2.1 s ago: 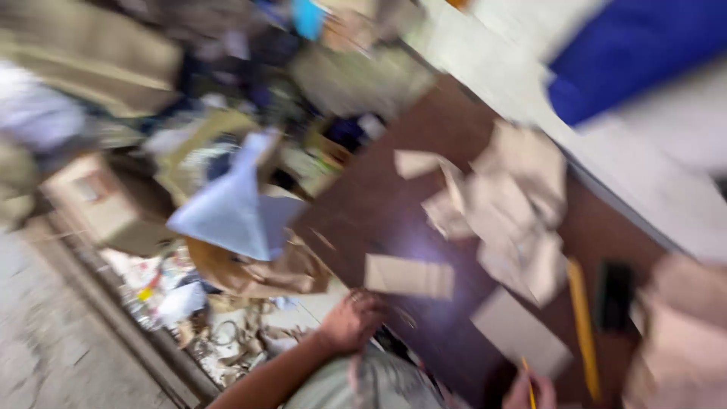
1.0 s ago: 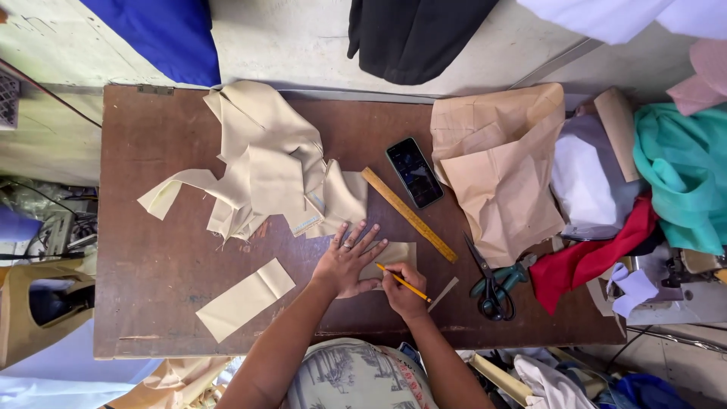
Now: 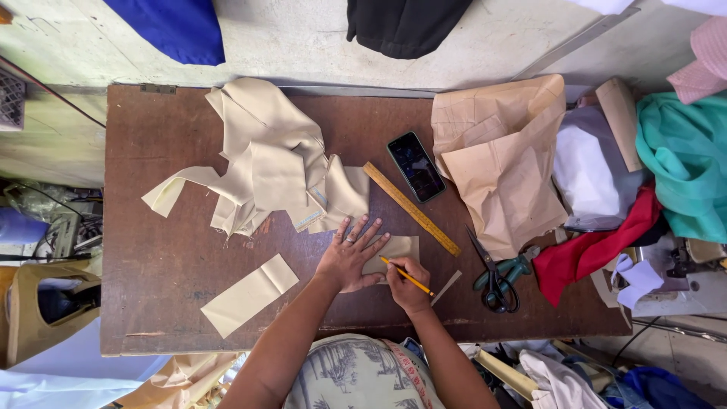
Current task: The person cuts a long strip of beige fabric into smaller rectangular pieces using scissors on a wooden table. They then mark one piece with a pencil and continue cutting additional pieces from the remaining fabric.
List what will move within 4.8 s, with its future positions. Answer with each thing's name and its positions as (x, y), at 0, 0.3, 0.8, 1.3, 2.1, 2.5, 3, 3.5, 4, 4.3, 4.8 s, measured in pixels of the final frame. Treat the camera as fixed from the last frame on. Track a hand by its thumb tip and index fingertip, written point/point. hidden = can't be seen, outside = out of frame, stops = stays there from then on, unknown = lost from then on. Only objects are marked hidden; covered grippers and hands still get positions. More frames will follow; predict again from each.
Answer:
yellow pencil: (408, 277) (411, 281) (406, 280) (393, 294) (283, 295) (295, 291) (332, 276) (318, 284) (314, 283) (410, 266) (451, 272)
narrow beige fabric rectangle: (250, 295) (250, 295) (250, 295) (253, 290) (252, 292) (246, 294) (275, 275) (290, 274) (287, 272) (289, 275) (289, 281)
wide beige fabric rectangle: (382, 257) (382, 257) (382, 257) (382, 257) (382, 257) (382, 257) (382, 257) (382, 257) (382, 257) (375, 256) (398, 243)
left hand: (384, 280)/(390, 236) (384, 282)/(389, 236) (384, 282)/(391, 236) (245, 289)/(239, 274) (264, 306)/(248, 265) (238, 302)/(219, 273) (243, 307)/(249, 300) (291, 290)/(294, 255) (291, 294)/(292, 254) (313, 281)/(312, 251) (374, 266)/(371, 262)
right hand: (391, 262)/(390, 262) (392, 267)/(391, 269) (387, 267)/(388, 266) (368, 282)/(364, 279) (261, 292)/(259, 293) (279, 278)/(270, 271) (320, 266)/(314, 262) (295, 278)/(291, 274) (294, 278)/(290, 276) (394, 253)/(392, 243) (440, 262)/(437, 253)

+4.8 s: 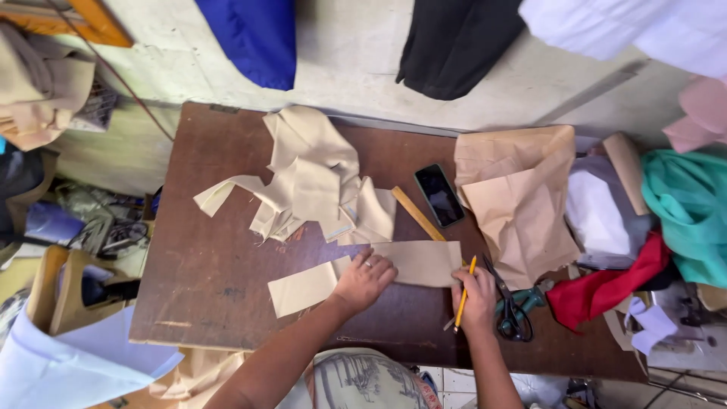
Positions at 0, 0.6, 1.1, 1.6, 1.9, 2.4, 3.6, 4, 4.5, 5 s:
yellow pencil: (465, 294) (433, 305) (437, 310) (435, 309) (434, 276) (467, 319) (431, 304) (460, 289) (478, 230) (459, 263)
narrow beige fabric rectangle: (311, 286) (311, 286) (311, 286) (316, 289) (323, 304) (401, 302) (405, 288) (407, 288) stops
wide beige fabric rectangle: (416, 262) (409, 283) (409, 283) (390, 298) (402, 295) (422, 286) (413, 284) (422, 281) (420, 285) (410, 290)
crumpled beige fabric remnant with jagged edges: (310, 182) (310, 182) (310, 182) (310, 182) (310, 182) (310, 182) (368, 139) (411, 162) stops
left hand: (393, 280)/(390, 276) (408, 305)/(411, 266) (409, 305)/(412, 265) (326, 291)/(322, 289) (339, 303)/(337, 292) (411, 285)/(405, 274) (395, 149)/(389, 123) (408, 252)/(396, 242) (393, 287)/(389, 283) (405, 297)/(397, 278)
right hand: (455, 284)/(452, 275) (411, 292)/(409, 290) (423, 293)/(419, 290) (422, 299)/(418, 299) (422, 274)/(426, 260) (456, 304)/(458, 297) (419, 287)/(431, 278) (458, 276)/(462, 265) (469, 258)/(459, 232) (414, 295)/(415, 284)

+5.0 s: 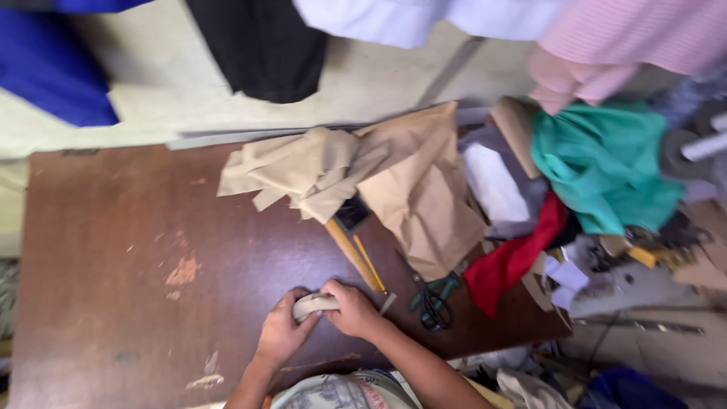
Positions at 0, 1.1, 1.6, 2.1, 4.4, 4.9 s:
narrow beige fabric rectangle: (315, 303) (301, 302) (301, 291) (280, 307) hidden hidden
wide beige fabric rectangle: (317, 307) (315, 307) (311, 297) (287, 315) hidden hidden
left hand: (316, 314)/(308, 295) (315, 345)/(316, 335) (292, 311)/(289, 305) (257, 305)/(254, 299) outside outside
right hand: (327, 310)/(325, 297) (338, 300)/(338, 262) (337, 297)/(331, 273) (317, 295)/(304, 281) unknown

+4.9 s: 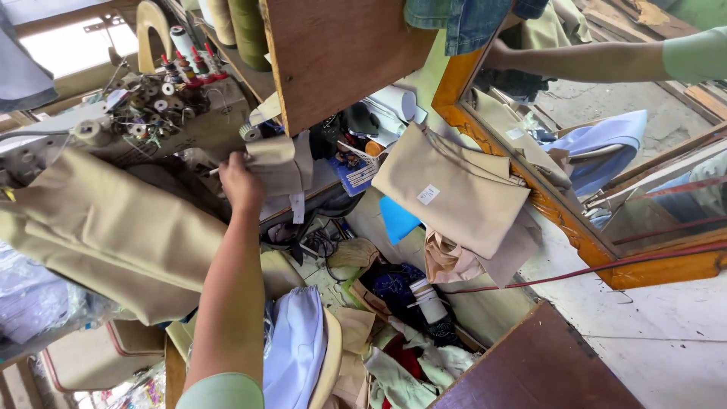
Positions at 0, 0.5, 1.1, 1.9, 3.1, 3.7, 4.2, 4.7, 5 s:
long beige fabric strip: (278, 168) (311, 353) outside outside outside stops
folded bunch of beige fabric offcuts: (281, 164) (295, 294) outside outside outside outside (477, 379) (559, 351) (548, 373)
left hand: (242, 171)/(245, 164) (298, 338)/(305, 328) outside outside outside outside (495, 391)/(469, 367) (591, 346)/(557, 351) outside/(522, 407)

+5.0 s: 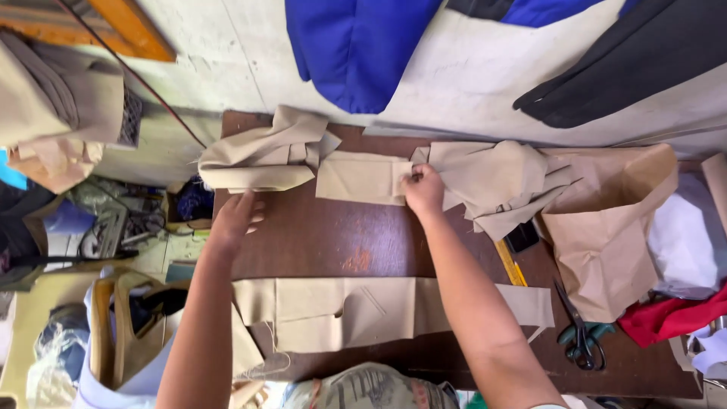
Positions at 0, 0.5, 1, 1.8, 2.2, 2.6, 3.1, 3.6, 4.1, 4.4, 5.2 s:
narrow beige fabric rectangle: (366, 178) (368, 177) (368, 174) (368, 174) (368, 174) (368, 174) (368, 174) (368, 174) (370, 180) (391, 237) (348, 334)
long beige fabric strip: (381, 310) (381, 310) (381, 310) (374, 313) (375, 315) (431, 279) (417, 298) stops
small curved beige fabric piece: (324, 329) (321, 325) (330, 325) (433, 230) (428, 239) stops
left hand: (252, 189)/(258, 196) (328, 322)/(324, 317) (335, 324)/(336, 312) (240, 353)/(230, 343) (190, 313)/(188, 305) (246, 313)/(263, 301) (305, 334)/(286, 304) (287, 314)/(284, 296) (382, 273)/(393, 269) (354, 227)/(385, 224) (331, 359)/(330, 339)
right hand: (404, 177)/(411, 172) (414, 182)/(419, 184) (489, 296)/(497, 285) (452, 272)/(460, 258) (493, 278)/(495, 274) (609, 312)/(591, 298) (472, 296)/(475, 284) (408, 184)/(416, 186) (420, 184)/(422, 179) (400, 245)/(404, 245) (364, 332)/(365, 330)

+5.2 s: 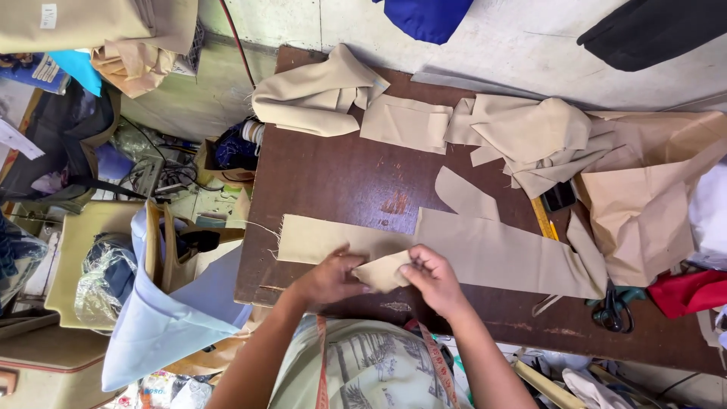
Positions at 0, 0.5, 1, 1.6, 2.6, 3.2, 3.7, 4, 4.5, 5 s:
narrow beige fabric rectangle: (384, 272) (358, 251) (351, 248) stops
black tailor's scissors: (611, 307) (611, 307) (611, 307) (611, 307) (614, 308) (625, 322) (518, 369) (455, 373) (427, 345) (423, 335)
left hand: (367, 292)/(366, 275) (321, 255)/(313, 256) (316, 257)/(306, 242) (332, 290)/(325, 285) (393, 385)/(392, 386) (333, 252)/(309, 244) (392, 275)/(390, 263) (384, 270)/(382, 260) (327, 246)/(317, 242) (367, 265)/(363, 258)
right hand: (401, 267)/(403, 265) (397, 257)/(401, 254) (390, 255)/(399, 249) (396, 260)/(406, 255) (613, 320)/(621, 307) (629, 342)/(625, 337) (496, 373)/(500, 380) (439, 379)/(453, 389) (415, 370)/(440, 380) (413, 359)/(431, 368)

